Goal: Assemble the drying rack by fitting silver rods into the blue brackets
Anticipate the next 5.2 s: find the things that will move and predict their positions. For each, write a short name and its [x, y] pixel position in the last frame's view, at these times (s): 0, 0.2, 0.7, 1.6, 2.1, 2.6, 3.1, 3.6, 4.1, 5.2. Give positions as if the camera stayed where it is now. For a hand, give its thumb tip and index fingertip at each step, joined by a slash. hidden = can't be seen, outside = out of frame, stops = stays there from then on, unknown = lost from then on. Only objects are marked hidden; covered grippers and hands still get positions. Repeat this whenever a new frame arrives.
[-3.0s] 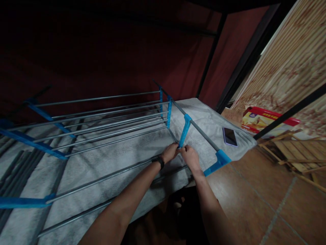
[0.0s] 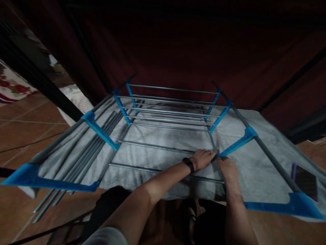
silver metal rod: [167, 148] [167, 149] [167, 150] [171, 153] stops
left hand: [210, 160]/[217, 154] [196, 160]/[202, 152] [112, 151]/[110, 147] [116, 144]/[116, 150] unknown
right hand: [219, 159]/[221, 163] [218, 161]/[220, 165] [166, 153]/[164, 146] [158, 154]/[156, 153] [157, 154]/[157, 155] [156, 154]/[157, 154] [157, 154]/[157, 155] [155, 154]/[156, 155] [153, 154]/[154, 155] [154, 153]/[154, 152]

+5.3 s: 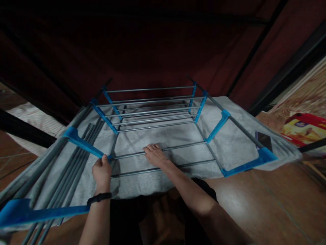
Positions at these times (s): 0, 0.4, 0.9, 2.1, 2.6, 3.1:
silver metal rod: [162, 150] [162, 149] [159, 150] [155, 150] [155, 151] [158, 150]
left hand: [106, 157]/[108, 163] [109, 159]/[108, 161] [191, 146]/[194, 141] [205, 143]/[206, 143] [204, 143]/[206, 142] [199, 159]/[201, 153]
right hand: [145, 155]/[145, 154] [167, 152]/[166, 153] [213, 149]/[212, 147] [211, 146]/[208, 142] stops

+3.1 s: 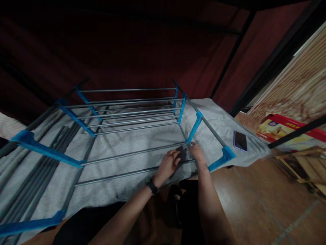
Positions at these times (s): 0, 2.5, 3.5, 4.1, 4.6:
silver metal rod: [140, 171] [102, 167] [108, 174] [108, 174] [106, 177]
left hand: [179, 159]/[181, 153] [141, 150]/[143, 144] [174, 147]/[180, 144] [166, 152]/[170, 145] [119, 170]/[123, 160]

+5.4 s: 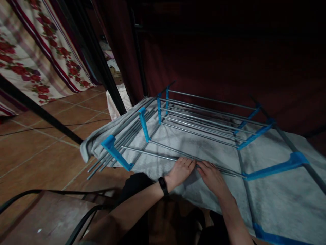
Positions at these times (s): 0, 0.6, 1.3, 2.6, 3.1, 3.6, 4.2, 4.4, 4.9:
silver metal rod: [176, 159] [197, 157] [196, 153] [195, 150] [198, 156] [200, 156] [199, 157] stops
left hand: [190, 167]/[195, 162] [184, 155]/[187, 151] [183, 150]/[187, 147] [213, 164]/[223, 161] [142, 136]/[141, 134] [140, 127]/[149, 129] stops
right hand: [199, 169]/[196, 163] [221, 167]/[220, 164] [221, 164]/[219, 161] [220, 162]/[217, 162] [207, 162]/[207, 157] [205, 162]/[205, 159] [205, 162]/[202, 160] stops

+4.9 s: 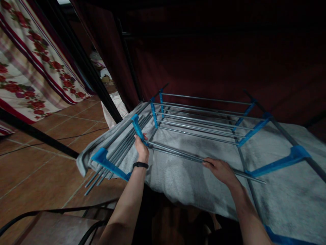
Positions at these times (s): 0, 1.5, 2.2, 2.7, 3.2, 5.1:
drying rack frame with blue brackets: [194, 129] [211, 130] [203, 129] [200, 128] [199, 127] [192, 127]
silver metal rod: [198, 159] [204, 152] [203, 151] [201, 150] [205, 152] [194, 152]
left hand: [136, 135]/[146, 135] [262, 177]/[253, 174] [261, 173]/[253, 173] [259, 171]/[254, 173] [259, 171]/[262, 168] [229, 171]/[239, 172]
right hand: [205, 164]/[203, 163] [210, 173]/[206, 160] [267, 180]/[265, 171] [257, 174]/[253, 168] [258, 178]/[252, 172] [254, 180]/[246, 177]

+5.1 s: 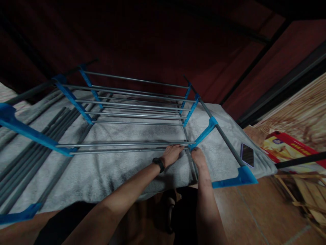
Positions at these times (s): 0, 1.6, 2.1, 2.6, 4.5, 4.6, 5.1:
drying rack frame with blue brackets: [140, 117] [143, 118] [141, 118] [141, 117] [147, 115] stops
right hand: [194, 152]/[190, 152] [189, 148]/[189, 147] [190, 148]/[192, 149] [191, 146]/[194, 145] [204, 131]/[203, 126] stops

